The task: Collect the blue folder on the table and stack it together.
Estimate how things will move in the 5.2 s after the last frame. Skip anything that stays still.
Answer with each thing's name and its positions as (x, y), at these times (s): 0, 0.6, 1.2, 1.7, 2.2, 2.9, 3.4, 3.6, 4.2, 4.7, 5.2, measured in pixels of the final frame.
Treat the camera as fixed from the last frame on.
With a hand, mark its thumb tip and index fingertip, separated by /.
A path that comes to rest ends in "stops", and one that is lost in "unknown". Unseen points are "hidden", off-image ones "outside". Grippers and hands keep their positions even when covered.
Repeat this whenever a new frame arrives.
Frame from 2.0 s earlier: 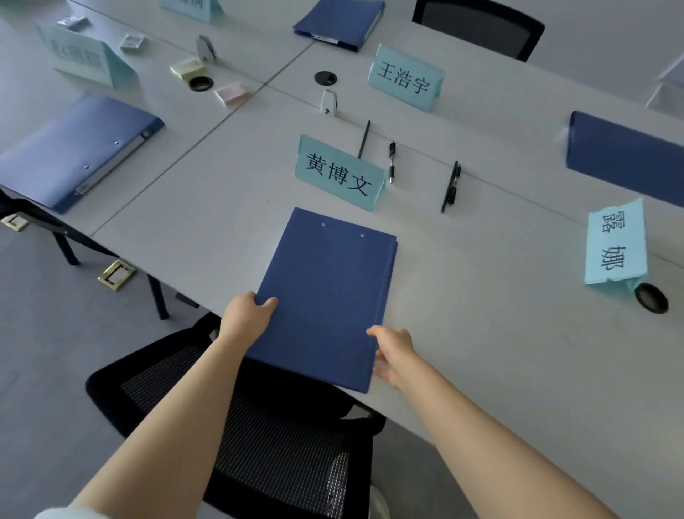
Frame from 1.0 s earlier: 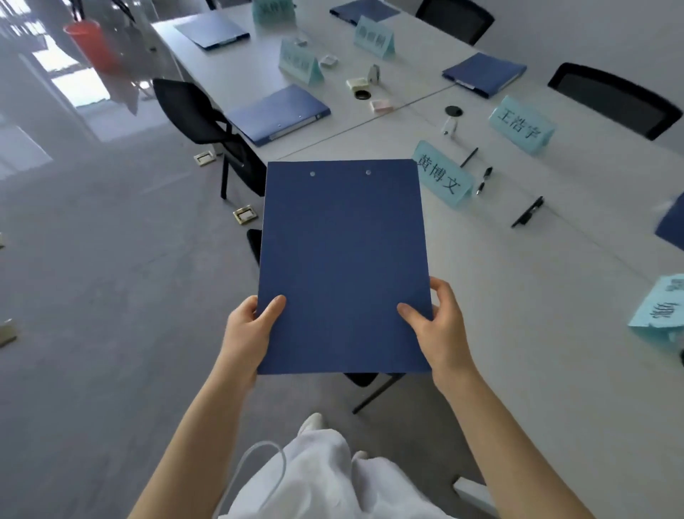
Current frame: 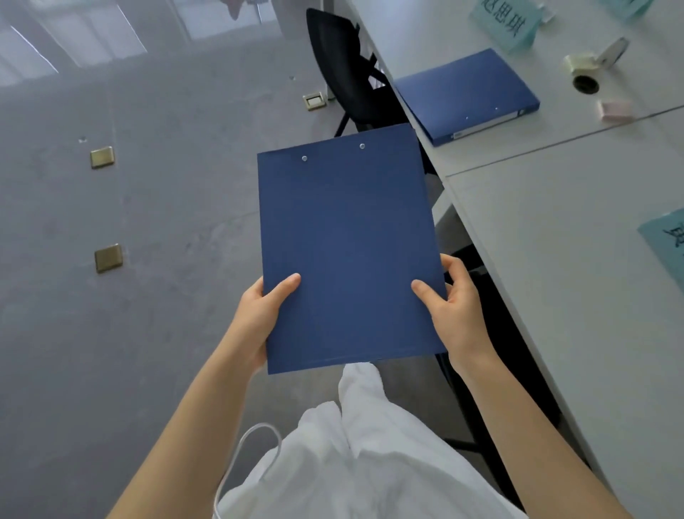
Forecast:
blue folder: (348, 248) (331, 110) (312, 15) outside outside outside outside outside hidden hidden hidden
blue folder: (466, 96) (466, 96) (466, 96) (466, 95) (464, 100) (439, 5) outside outside outside outside outside
left hand: (299, 273)/(300, 270) (292, 118)/(294, 119) (282, 8)/(287, 17) outside outside outside outside outside outside outside outside
right hand: (417, 278)/(424, 260) (391, 129)/(393, 115) (409, 77)/(404, 81) (433, 109)/(455, 137) (429, 115)/(452, 138) (435, 24)/(439, 18) outside outside outside outside outside

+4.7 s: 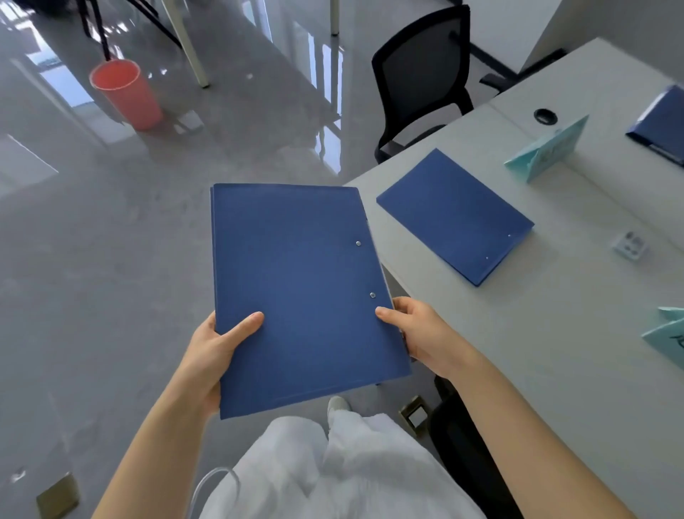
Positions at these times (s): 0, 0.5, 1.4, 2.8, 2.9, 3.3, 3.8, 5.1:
blue folder: (301, 294) (262, 161) (289, 68) outside outside outside outside hidden
blue folder: (455, 216) (455, 216) (451, 213) (418, 183) (419, 170) (437, 60) (366, 11) outside
left hand: (261, 313)/(259, 303) (234, 171)/(236, 171) (268, 69)/(268, 75) outside outside outside outside outside
right hand: (377, 308)/(371, 311) (379, 224)/(375, 224) (380, 186)/(404, 185) (371, 144)/(373, 156) (377, 128)/(383, 137) (370, 18)/(391, 55) (350, 14)/(351, 21) outside

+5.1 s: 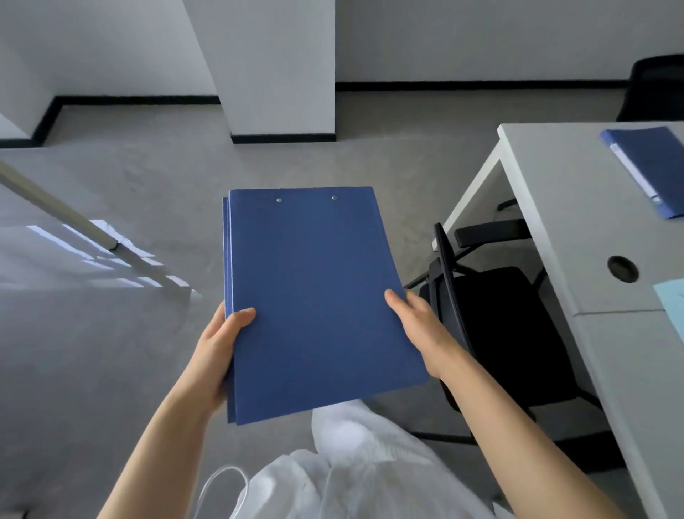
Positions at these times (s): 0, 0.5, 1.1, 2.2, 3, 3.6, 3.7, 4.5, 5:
blue folder: (321, 300) (331, 165) (357, 59) outside outside (657, 14) (658, 17) (662, 20) (663, 11)
blue folder: (650, 169) (650, 169) (650, 169) (650, 169) (650, 169) (668, 172) (668, 170) (649, 139) (664, 112)
left hand: (254, 312)/(261, 293) (293, 158)/(294, 164) (329, 45)/(331, 54) outside outside outside/(650, 4) outside/(654, 5) outside/(663, 7) outside/(662, 1)
right hand: (385, 289)/(376, 293) (381, 163)/(383, 183) (399, 70)/(393, 85) (530, 2)/(519, 14) (641, 51)/(631, 45) (616, 138)/(590, 145) (616, 139)/(600, 142) (616, 108)/(595, 125) (640, 80)/(641, 97)

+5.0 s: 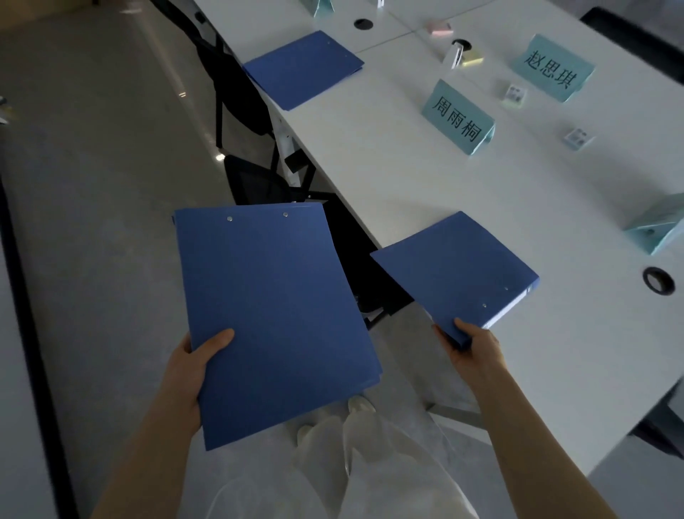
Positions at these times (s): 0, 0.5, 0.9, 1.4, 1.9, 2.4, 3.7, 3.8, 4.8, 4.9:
blue folder: (273, 319) (208, 352) (39, 363) hidden hidden hidden hidden hidden hidden hidden
blue folder: (457, 276) (344, 248) (180, 321) (99, 255) (82, 167) (55, 88) outside outside outside outside
blue folder: (303, 70) (303, 70) (303, 70) (303, 70) (303, 70) (303, 70) (302, 70) (302, 70) outside outside
left hand: (233, 332)/(226, 321) (165, 367)/(168, 355) (59, 392)/(92, 378) (48, 284)/(59, 286) (35, 177)/(47, 187) outside/(24, 95) (110, 1)/(114, 6) outside/(115, 4) outside outside
right hand: (452, 322)/(460, 310) (379, 349)/(375, 304) (264, 373)/(255, 316) (182, 273)/(179, 238) (163, 151)/(177, 161) (121, 76)/(117, 96) (259, 59)/(255, 78) (262, 72)/(252, 73) outside outside

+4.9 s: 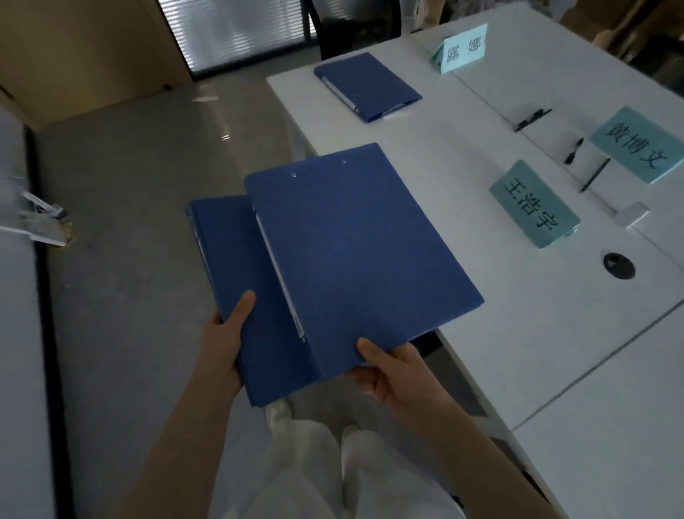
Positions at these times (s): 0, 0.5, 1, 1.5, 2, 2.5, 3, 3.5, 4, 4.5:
blue folder: (237, 278) (100, 238) hidden hidden hidden hidden hidden hidden hidden hidden
blue folder: (358, 257) (195, 238) (167, 223) (211, 151) (202, 93) (204, 48) (225, 1) outside outside outside
blue folder: (368, 87) (368, 87) (368, 87) (368, 87) (368, 87) (368, 87) (368, 87) (361, 84) (346, 69) (347, 75)
left hand: (254, 291)/(251, 291) (138, 244)/(146, 251) (95, 215)/(105, 222) (149, 128)/(157, 127) (156, 62)/(168, 77) (161, 11)/(173, 22) outside outside outside outside
right hand: (357, 343)/(348, 339) (198, 297)/(205, 320) (229, 204)/(256, 208) (245, 121)/(253, 142) (232, 66)/(242, 86) (232, 30)/(237, 53) (298, 43)/(299, 51) (304, 63)/(324, 61) (301, 40)/(310, 44) (310, 44)/(307, 53)

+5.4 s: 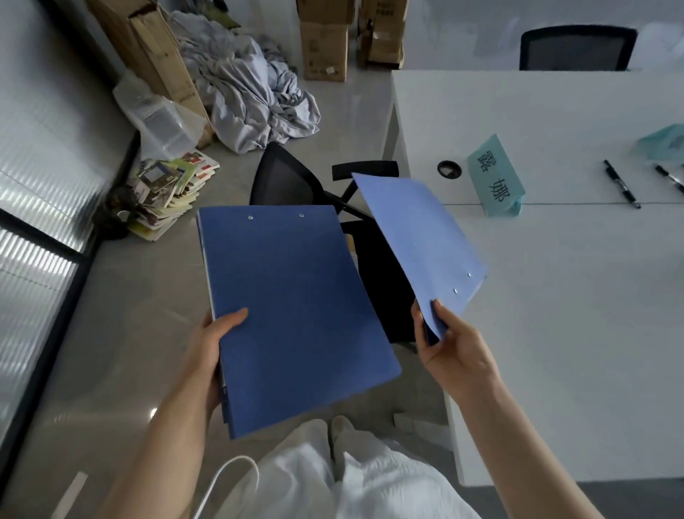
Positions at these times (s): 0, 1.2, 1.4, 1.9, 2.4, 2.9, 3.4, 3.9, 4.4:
blue folder: (425, 248) (123, 242) (138, 214) (183, 139) (198, 78) (265, 50) (334, 26) (392, 11) (443, 23)
left hand: (248, 311)/(254, 302) (37, 226)/(60, 229) (67, 189)/(78, 191) (118, 92)/(132, 98) (148, 19)/(163, 33) outside/(238, 2) outside outside outside
right hand: (432, 302)/(426, 293) (165, 256)/(174, 248) (194, 199)/(199, 221) (212, 98)/(205, 117) (210, 35)/(213, 49) (277, 9)/(280, 19) outside outside outside/(455, 7)

